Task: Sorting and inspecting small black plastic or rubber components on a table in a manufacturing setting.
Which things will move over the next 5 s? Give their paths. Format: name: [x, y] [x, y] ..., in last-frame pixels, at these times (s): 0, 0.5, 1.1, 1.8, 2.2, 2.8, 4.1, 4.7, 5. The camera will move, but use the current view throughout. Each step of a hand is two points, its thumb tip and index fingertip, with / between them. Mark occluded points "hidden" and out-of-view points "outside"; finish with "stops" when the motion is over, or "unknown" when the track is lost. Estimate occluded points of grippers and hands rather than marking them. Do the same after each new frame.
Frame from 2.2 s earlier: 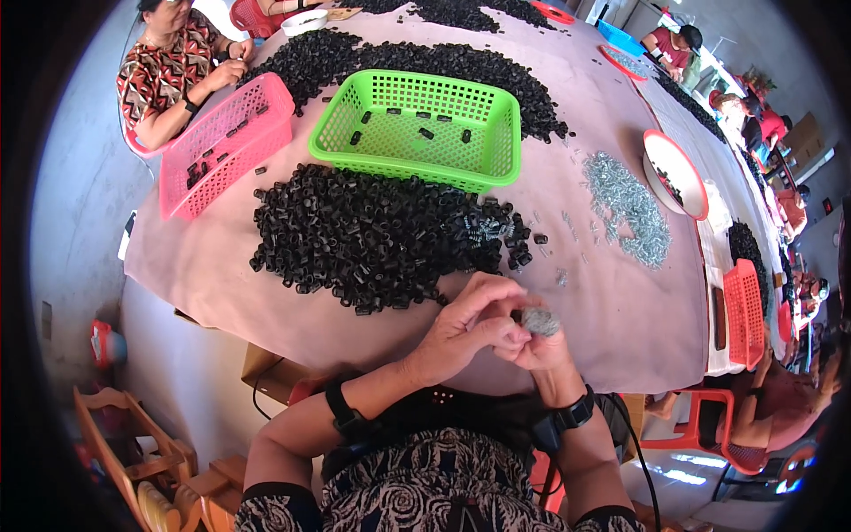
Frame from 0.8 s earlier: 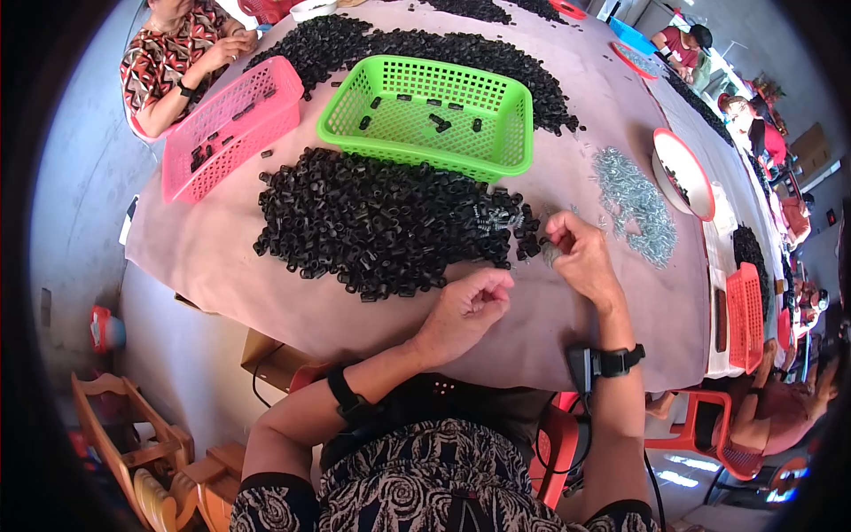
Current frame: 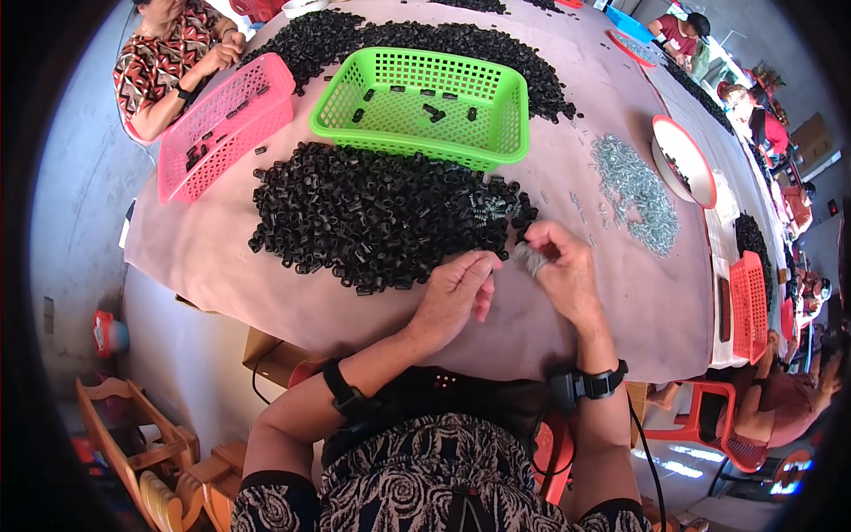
small black plastic piece: [512, 253] [489, 269] [500, 272] stops
right hand: [527, 258]/[528, 240] [576, 250]/[572, 231] [561, 244]/[555, 231] [519, 268]/[511, 254] [518, 276]/[510, 260] [518, 287]/[509, 265] [562, 247]/[560, 232] [554, 258]/[546, 239] [555, 262]/[544, 242]

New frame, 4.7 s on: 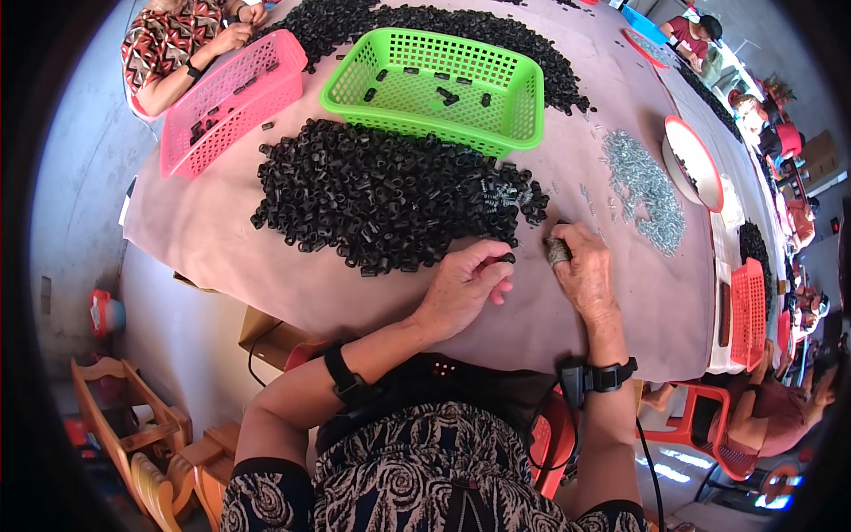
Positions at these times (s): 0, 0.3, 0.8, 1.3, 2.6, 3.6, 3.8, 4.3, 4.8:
small black plastic piece: [507, 258] [508, 258] [509, 258] [508, 259] [509, 260] [508, 261] [508, 263] [513, 263] [523, 272]
small black plastic piece: [548, 239] [547, 241] [549, 244] [548, 242] [521, 260] [516, 259] [516, 261] [521, 263] [530, 273]
left hand: [507, 266]/[513, 256] [507, 267]/[514, 257] [507, 267]/[515, 259] [509, 267]/[516, 260] [509, 269]/[516, 258] [508, 270]/[515, 258] [506, 271]/[514, 259] [512, 273]/[519, 261] [516, 281]/[527, 266]
right hand: [561, 250]/[554, 230] [563, 254]/[552, 232] [566, 258]/[557, 237] [562, 250]/[555, 233] [528, 265]/[527, 259] [523, 265]/[520, 254] [522, 269]/[519, 258] [531, 265]/[526, 256] [534, 269]/[520, 266]

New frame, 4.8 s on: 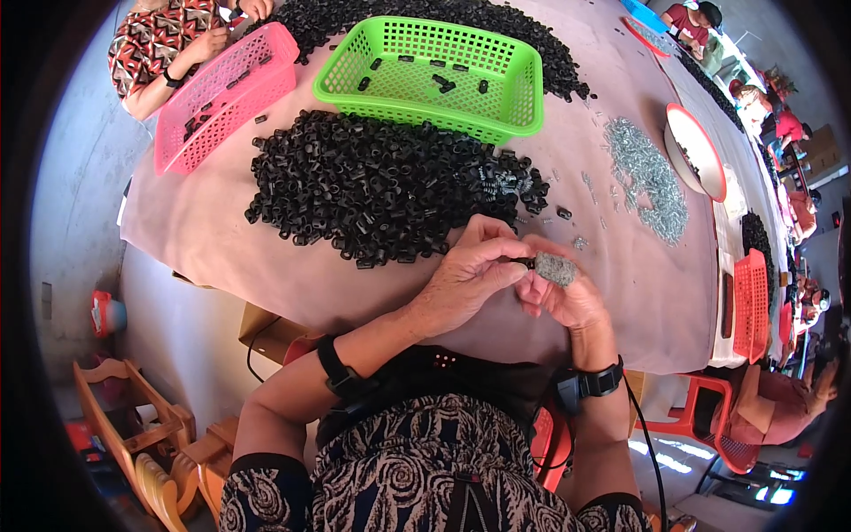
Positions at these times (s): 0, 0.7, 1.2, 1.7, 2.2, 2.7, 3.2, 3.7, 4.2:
left hand: [518, 272]/[529, 256] [524, 277]/[536, 268] [516, 265]/[526, 251] [513, 255]/[524, 255] [515, 263]/[522, 264] [517, 266]/[523, 265] [522, 278]/[529, 276] [528, 282]/[535, 271] [504, 258]/[509, 224]
right hand: [536, 259]/[522, 256] [550, 254]/[527, 294] [540, 244]/[529, 283] [528, 255]/[529, 247] [528, 262]/[531, 257] [532, 267]/[531, 263] [537, 268]/[544, 270] [530, 266]/[507, 275] [566, 138]/[552, 187]

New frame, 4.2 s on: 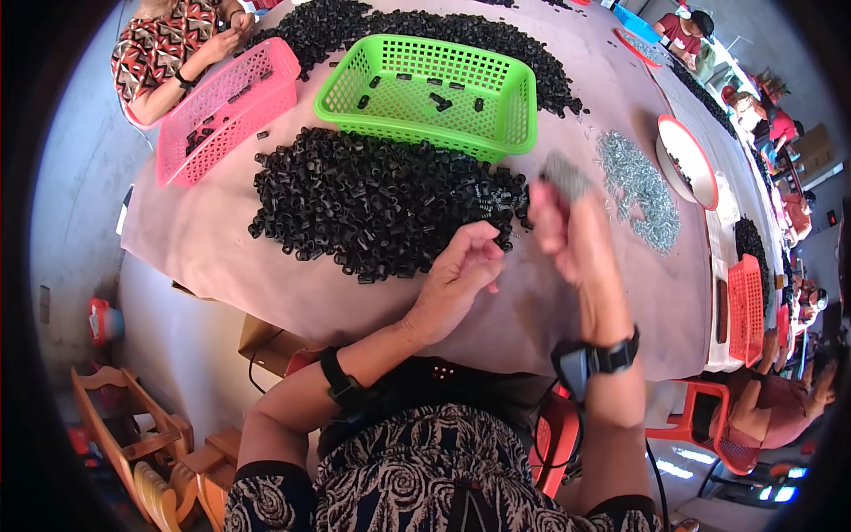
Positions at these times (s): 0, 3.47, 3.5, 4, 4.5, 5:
right hand: [557, 156]/[543, 203] [685, 350]/[681, 336] [669, 323]/[671, 303] [548, 250]/[541, 237] [542, 248]/[534, 232] [509, 251]/[505, 237]

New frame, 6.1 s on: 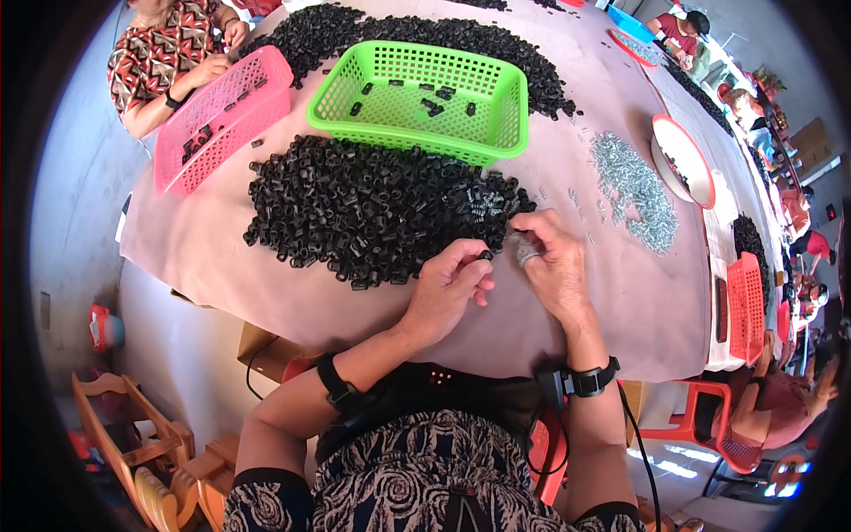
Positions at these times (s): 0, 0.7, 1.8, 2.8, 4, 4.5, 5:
small black plastic piece: [485, 255] [484, 256] [488, 259] [491, 260] [504, 271] [506, 280] [506, 280]
left hand: [485, 263]/[491, 256] [483, 263]/[490, 258] [487, 267]/[494, 258] [489, 269]/[496, 259] [499, 281]/[509, 266] [502, 288]/[514, 270] [504, 289]/[514, 276]
right hand: [527, 249]/[517, 222] [564, 222]/[563, 208] [551, 234]/[547, 220] [516, 267]/[506, 249] [516, 271]/[508, 266] [519, 271]/[496, 287] [524, 268]/[497, 290]

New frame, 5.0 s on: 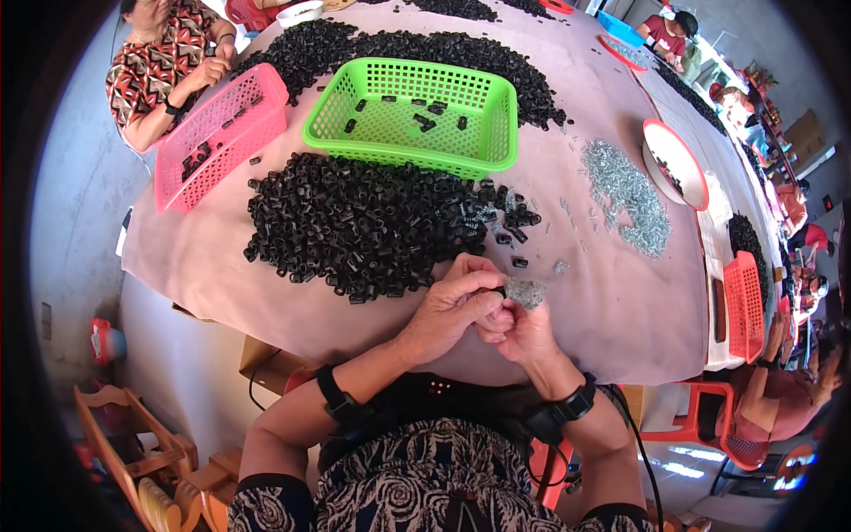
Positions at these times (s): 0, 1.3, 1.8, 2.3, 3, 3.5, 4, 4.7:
small black plastic piece: [500, 291] [496, 284] [496, 288] [494, 282] [507, 299] [501, 295] [489, 105] hidden
left hand: [498, 299]/[507, 286] [491, 289]/[500, 285] [490, 295]/[497, 290] [488, 290]/[494, 284] [496, 304]/[506, 294] [496, 308]/[509, 289] [483, 290]/[490, 270] [483, 288]/[490, 270]
right hand: [516, 278]/[491, 300] [502, 288]/[506, 279] [502, 293]/[503, 288] [501, 290]/[500, 285] [517, 298]/[507, 295] [509, 287]/[494, 313] [521, 132]/[502, 157] [513, 251]/[515, 241]

